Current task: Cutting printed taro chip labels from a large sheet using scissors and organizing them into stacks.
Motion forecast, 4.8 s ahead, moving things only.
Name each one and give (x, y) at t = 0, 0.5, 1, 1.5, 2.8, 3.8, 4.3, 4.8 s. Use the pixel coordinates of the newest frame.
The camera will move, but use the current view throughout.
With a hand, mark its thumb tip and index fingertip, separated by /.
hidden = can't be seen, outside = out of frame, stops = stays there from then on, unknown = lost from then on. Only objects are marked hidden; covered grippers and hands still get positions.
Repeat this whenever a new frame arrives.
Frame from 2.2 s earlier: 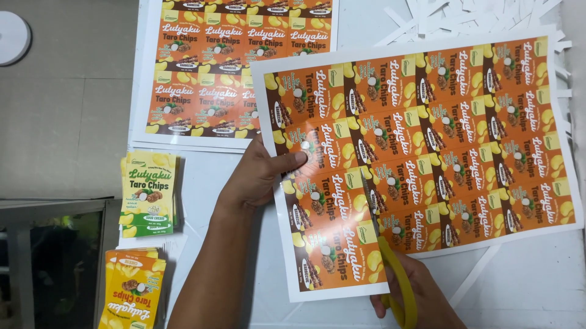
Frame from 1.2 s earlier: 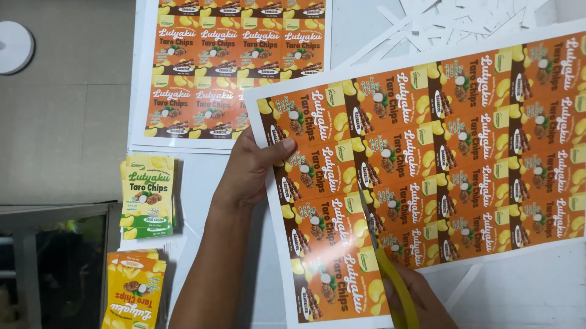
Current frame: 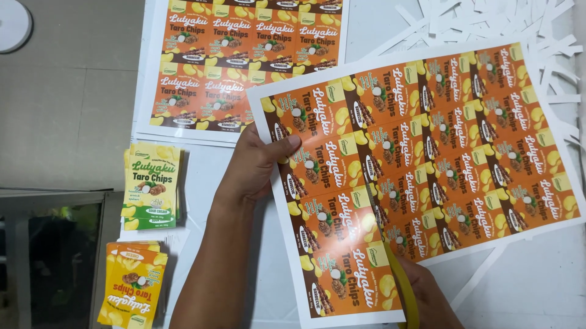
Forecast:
yellow-handled scissors: (390, 256) (389, 272) (389, 254) (388, 255) (388, 246) (391, 247) (385, 239) (383, 240)
large orange label sheet: (418, 172) (426, 190) (419, 181) (417, 181) (420, 180) (430, 202) (425, 198) (424, 197)
left hand: (300, 138)/(299, 125) (303, 152)/(304, 132) (296, 151)/(298, 131) (297, 150)/(299, 131) (305, 168)/(300, 147) (313, 181)/(310, 162) stops
right hand: (372, 291)/(355, 261) (380, 296)/(373, 263) (393, 278)/(382, 253) (371, 286)/(353, 268) (374, 267)/(358, 267) (392, 264)/(384, 269) (378, 251)/(374, 266) (379, 252)/(375, 272)

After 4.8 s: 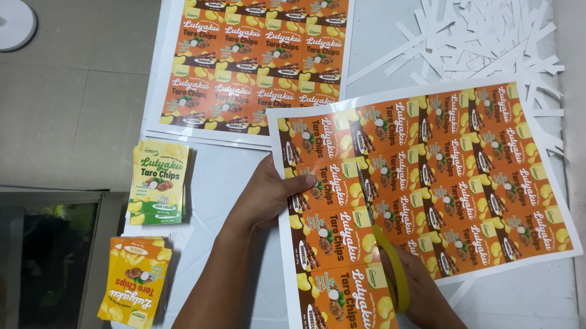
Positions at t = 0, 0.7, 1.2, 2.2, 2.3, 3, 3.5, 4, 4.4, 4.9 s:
yellow-handled scissors: (382, 239) (388, 248) (389, 246) (382, 230) (382, 231) (380, 229) (384, 230) (383, 231) (379, 227) (375, 209)
right hand: (378, 250)/(374, 270) (374, 263)/(357, 249) (373, 251)/(355, 250) (368, 236)/(347, 232) (368, 236)/(349, 234) (366, 240)/(345, 234) (364, 231)/(348, 235) (363, 231)/(345, 233) (364, 216)/(341, 219) (359, 222)/(349, 228)

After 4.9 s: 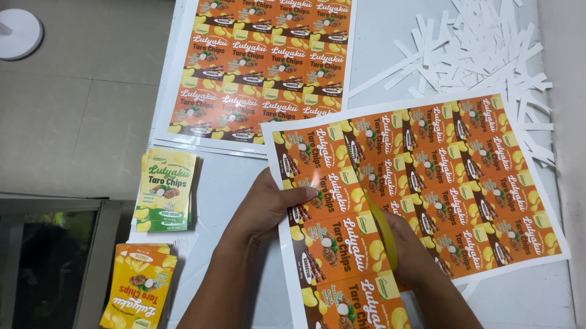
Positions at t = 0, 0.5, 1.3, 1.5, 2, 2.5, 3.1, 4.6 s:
yellow-handled scissors: (377, 218) (376, 216) (376, 263) (377, 248) (368, 235) (367, 234) (368, 234) (362, 227)
large orange label sheet: (421, 201) (420, 201) (434, 248) (429, 245) (420, 234) stops
left hand: (316, 193)/(316, 176) (316, 192)/(317, 172) (317, 207)/(311, 185) (314, 205)/(304, 178) (302, 197)/(293, 170) (301, 197)/(293, 172) (301, 196)/(294, 177) (298, 199)/(293, 178)
right hand: (362, 229)/(352, 236) (360, 231)/(356, 242) (369, 275)/(358, 281) (369, 258)/(378, 281) (362, 243)/(379, 269) (362, 244)/(376, 268) (365, 246)/(378, 271) (358, 239)/(376, 262)

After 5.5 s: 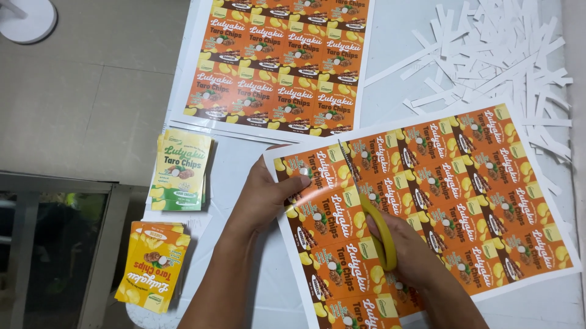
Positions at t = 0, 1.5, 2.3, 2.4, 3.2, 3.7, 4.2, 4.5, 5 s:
yellow-handled scissors: (369, 208) (512, 251) (518, 249) (516, 247) (449, 327) (434, 320) (442, 306) stops
large orange label sheet: (428, 219) (469, 217) (469, 217) (474, 221) (474, 143) (468, 133) (484, 141) (485, 146) (482, 147)
strip of orange labels: hidden (368, 245) (424, 211) stops
left hand: (309, 181)/(300, 158) (317, 179)/(296, 149) (377, 211)/(349, 188) (395, 213)/(365, 193) (381, 161)/(385, 134) (379, 144)/(379, 113) (382, 149)/(385, 120) (383, 151)/(386, 125) (384, 153)/(387, 125)
right hand: (366, 219)/(376, 239) (551, 274)/(481, 265) (545, 267)/(488, 262) (543, 263)/(483, 260) outside outside outside/(411, 312) outside/(413, 314) outside/(413, 312)

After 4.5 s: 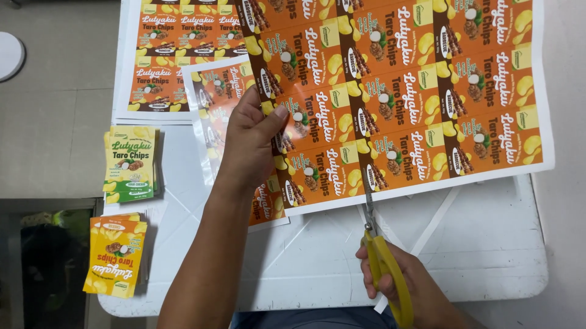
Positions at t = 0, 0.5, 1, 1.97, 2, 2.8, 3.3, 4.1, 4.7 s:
large orange label sheet: (396, 90) (392, 91) (391, 91) (409, 85) (407, 86) (415, 92) (413, 93) (419, 100) (421, 106)
left hand: (287, 107)/(285, 82) (286, 108)/(285, 81) (286, 109)/(285, 81) (289, 112)/(275, 74) (292, 103)/(279, 74) (302, 92)/(303, 77) (300, 95)/(302, 75) (308, 109)/(312, 92) (310, 115)/(313, 97)
right hand: (388, 277)/(356, 260) (383, 273)/(356, 259) (371, 273)/(358, 262) (364, 285)/(360, 261) (363, 281)/(359, 259) (382, 283)/(365, 260) (372, 269)/(363, 262) (373, 269)/(362, 257) (374, 276)/(364, 262)

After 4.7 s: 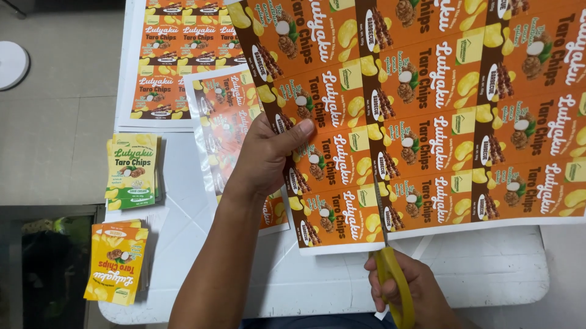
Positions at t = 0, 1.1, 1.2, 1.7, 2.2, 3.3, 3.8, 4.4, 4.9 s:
yellow-handled scissors: (386, 254) (394, 251) (394, 252) (396, 250) (382, 243) (392, 252) (389, 246) stops
large orange label sheet: (421, 114) (429, 124) (429, 125) (430, 124) (403, 133) (388, 160) (405, 147) (410, 145) (410, 146)
left hand: (310, 124)/(314, 106) (321, 139)/(326, 120) (321, 139)/(327, 120) (323, 141)/(329, 123) (321, 144)/(324, 140) (321, 163)/(318, 162) (320, 167)/(323, 152) (323, 167)/(325, 145) (325, 168)/(326, 145)
right hand: (378, 285)/(367, 271) (389, 288)/(370, 270) (387, 287)/(371, 270) (386, 282)/(388, 291) (376, 267)/(382, 260) (411, 266)/(373, 257) (388, 261)/(366, 245) (387, 262)/(368, 242) (385, 264)/(371, 252)

